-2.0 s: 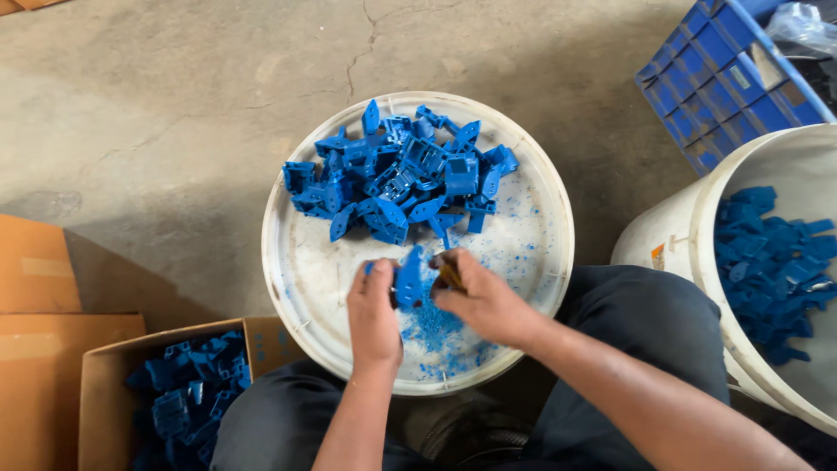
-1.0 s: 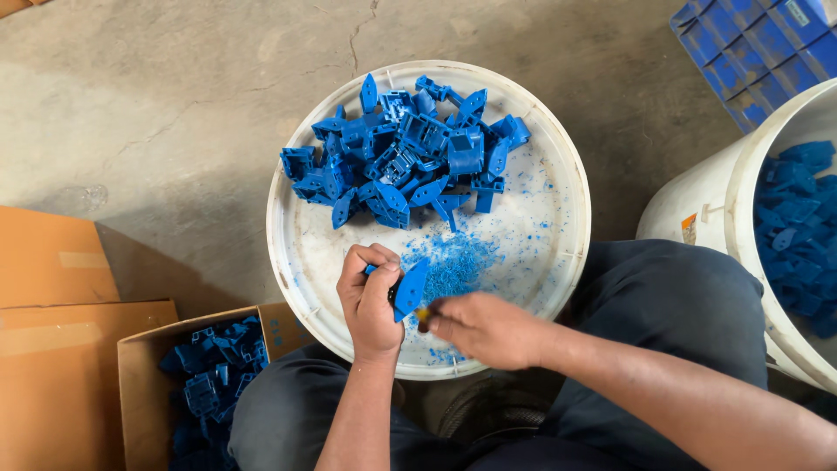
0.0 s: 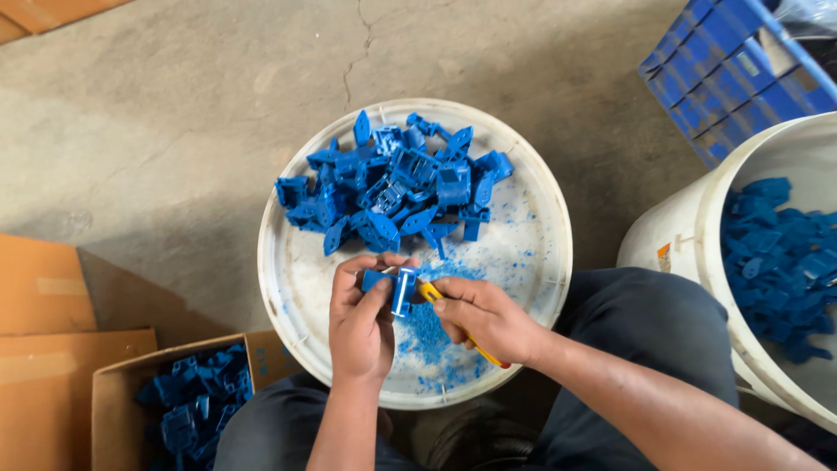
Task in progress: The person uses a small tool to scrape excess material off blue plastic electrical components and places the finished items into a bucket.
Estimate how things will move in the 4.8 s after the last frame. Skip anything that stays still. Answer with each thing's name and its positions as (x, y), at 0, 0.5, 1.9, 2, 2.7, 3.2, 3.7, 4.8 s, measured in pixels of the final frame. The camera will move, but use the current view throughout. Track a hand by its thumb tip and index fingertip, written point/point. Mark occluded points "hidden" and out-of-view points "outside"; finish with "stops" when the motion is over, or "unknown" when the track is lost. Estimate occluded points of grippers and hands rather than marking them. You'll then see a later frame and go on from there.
yellow utility knife: (451, 314) (428, 309) (419, 294) (419, 297) (455, 272) (473, 304) (447, 315) (441, 308)
blue plastic component: (395, 289) (398, 299) (392, 294) (392, 295) (396, 298) (405, 291) (413, 311) (415, 305)
left hand: (385, 280)/(377, 267) (385, 282)/(380, 285) (374, 278)/(373, 284) (373, 277)/(372, 284) (375, 273)/(377, 278) (440, 306)/(405, 266) (446, 342)/(428, 292) (454, 324)/(437, 293)
right hand: (437, 307)/(423, 312) (432, 320)/(441, 322) (426, 311)/(422, 293) (426, 317)/(422, 293) (439, 282)/(439, 281) (450, 279)/(446, 291) (454, 323)/(449, 308) (459, 319)/(446, 303)

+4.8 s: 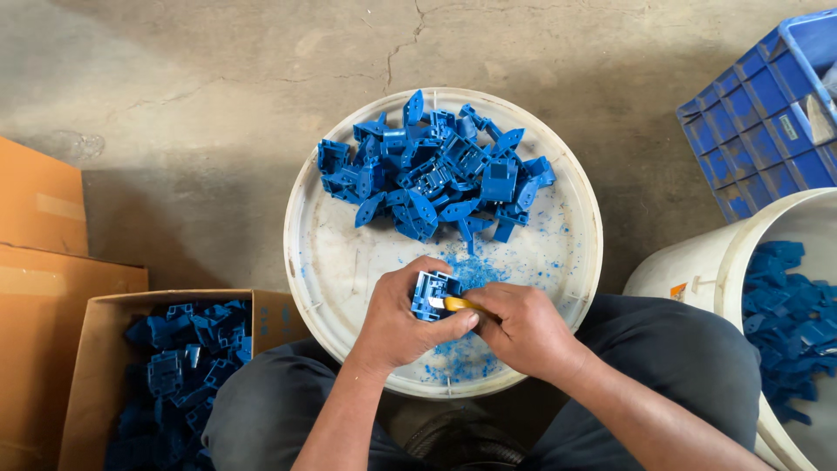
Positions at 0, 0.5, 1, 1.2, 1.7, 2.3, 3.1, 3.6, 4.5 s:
left hand: (473, 321)/(457, 287) (475, 317)/(454, 283) (478, 304)/(443, 269) (470, 309)/(442, 269) (467, 325)/(448, 278) (471, 323)/(450, 276) (460, 307)/(441, 269) (458, 312)/(444, 272) (462, 318)/(446, 275)
right hand: (472, 317)/(463, 299) (471, 316)/(464, 294) (471, 308)/(461, 292) (474, 307)/(468, 298) (469, 315)/(466, 298) (466, 312)/(462, 297) (476, 297)/(471, 291) (471, 304)/(465, 291) (466, 307)/(464, 292)

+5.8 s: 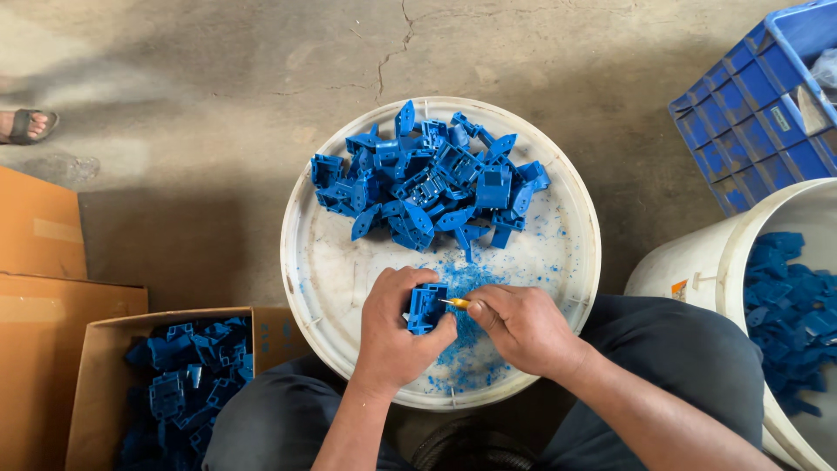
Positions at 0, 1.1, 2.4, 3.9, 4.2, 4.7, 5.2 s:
yellow utility knife: (460, 304) (454, 300) (453, 305) (456, 303) (455, 302) (452, 308) (449, 319)
left hand: (449, 317)/(433, 280) (467, 321)/(438, 286) (476, 316)/(437, 284) (468, 328)/(436, 284) (469, 326)/(435, 284) (464, 325)/(433, 286) (459, 338)/(444, 298)
right hand: (469, 308)/(469, 308) (466, 314)/(455, 283) (470, 314)/(462, 308) (481, 316)/(458, 289) (481, 315)/(459, 288) (476, 319)/(458, 294) (465, 330)/(458, 327)

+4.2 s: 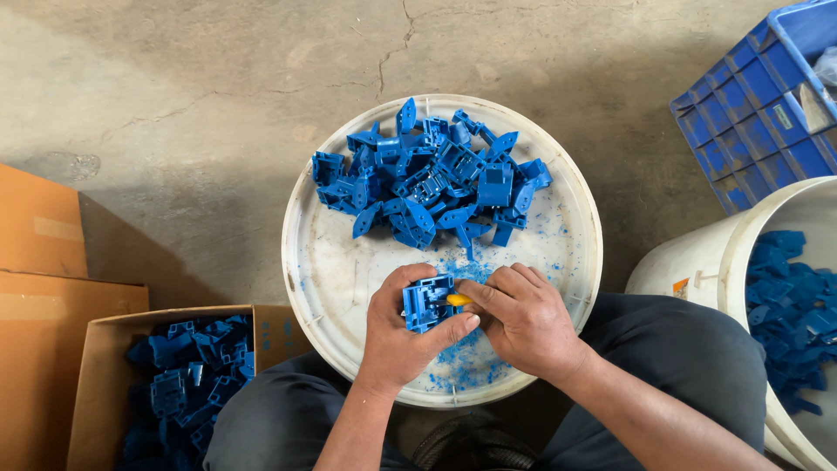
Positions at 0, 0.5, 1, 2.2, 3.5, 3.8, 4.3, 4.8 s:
yellow utility knife: (458, 300) (455, 305) (451, 316) (457, 312) (494, 342) (522, 330) (508, 363) (511, 320)
blue plastic component: (428, 302) (429, 309) (431, 314) (428, 312) (464, 349) (474, 365) (452, 372) (433, 351)
left hand: (472, 324)/(438, 281) (467, 323)/(437, 283) (462, 336)/(448, 295) (468, 339)/(448, 294) (467, 371)/(440, 314) (503, 406)/(472, 368) (488, 391)/(440, 321) (454, 354)/(431, 339)
right hand: (484, 313)/(462, 285) (478, 317)/(462, 292) (468, 327)/(460, 324) (477, 322)/(463, 299) (469, 376)/(465, 333) (507, 337)/(506, 350) (493, 338)/(485, 352) (486, 337)/(475, 321)

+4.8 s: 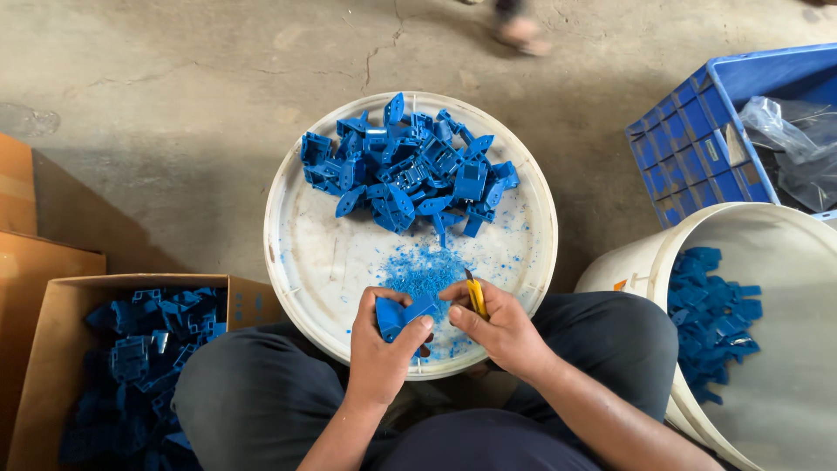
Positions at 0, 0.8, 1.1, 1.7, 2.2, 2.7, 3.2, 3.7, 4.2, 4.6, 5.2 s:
yellow utility knife: (476, 297) (455, 291) (440, 309) (435, 334) (461, 311) (468, 309) (450, 322) (451, 330) (453, 333) (451, 337) (476, 301)
blue plastic component: (407, 315) (406, 320) (414, 329) (414, 329) (399, 319) (399, 321) (405, 341) (412, 345) (412, 347) (409, 347) (165, 342)
left hand: (426, 318)/(405, 306) (421, 329)/(403, 300) (417, 340)/(414, 311) (415, 337)/(412, 308) (412, 334)/(395, 301) (421, 340)/(399, 308) (403, 324)/(407, 306) (412, 326)/(419, 315) (416, 327)/(419, 318) (414, 328)/(418, 320) (174, 338)/(149, 330)
right hand: (453, 310)/(444, 297) (462, 295)/(444, 288) (448, 310)/(441, 303) (443, 335)/(440, 335) (452, 319)/(441, 305) (444, 318)/(450, 312) (423, 346)/(442, 319) (425, 349)/(452, 333) (427, 348)/(455, 336) (425, 347)/(453, 342) (458, 307)/(466, 314)

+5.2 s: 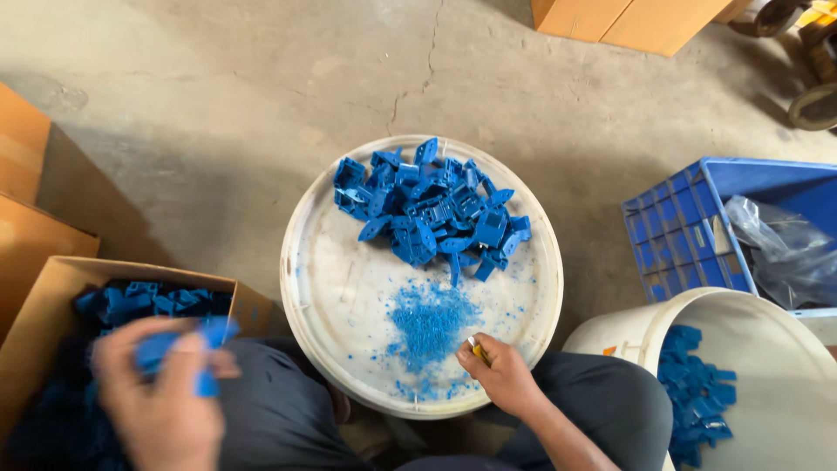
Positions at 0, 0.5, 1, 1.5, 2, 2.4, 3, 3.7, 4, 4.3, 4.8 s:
yellow utility knife: (479, 351) (437, 249) (469, 337) (478, 348) (450, 348) (481, 315) (467, 331) (448, 353) (446, 354) stops
blue plastic component: (415, 241) (415, 241) (433, 316) (441, 346) (429, 351) (410, 307) (422, 346) (428, 355) stops
left hand: (194, 347)/(170, 336) (354, 319)/(339, 303) (414, 329)/(411, 302) (430, 345)/(431, 330) (426, 340)/(427, 330) (401, 298)/(402, 289) (420, 309)/(418, 316) (433, 321)/(428, 321) stops
right hand: (461, 355)/(467, 363) (410, 262)/(433, 246) (443, 323)/(453, 324) (450, 353)/(452, 333) (444, 349)/(447, 341) (466, 318)/(462, 306) (447, 354)/(439, 343) (416, 392)/(447, 355) (417, 393)/(447, 357) (416, 392)/(449, 359) (415, 388)/(448, 366)

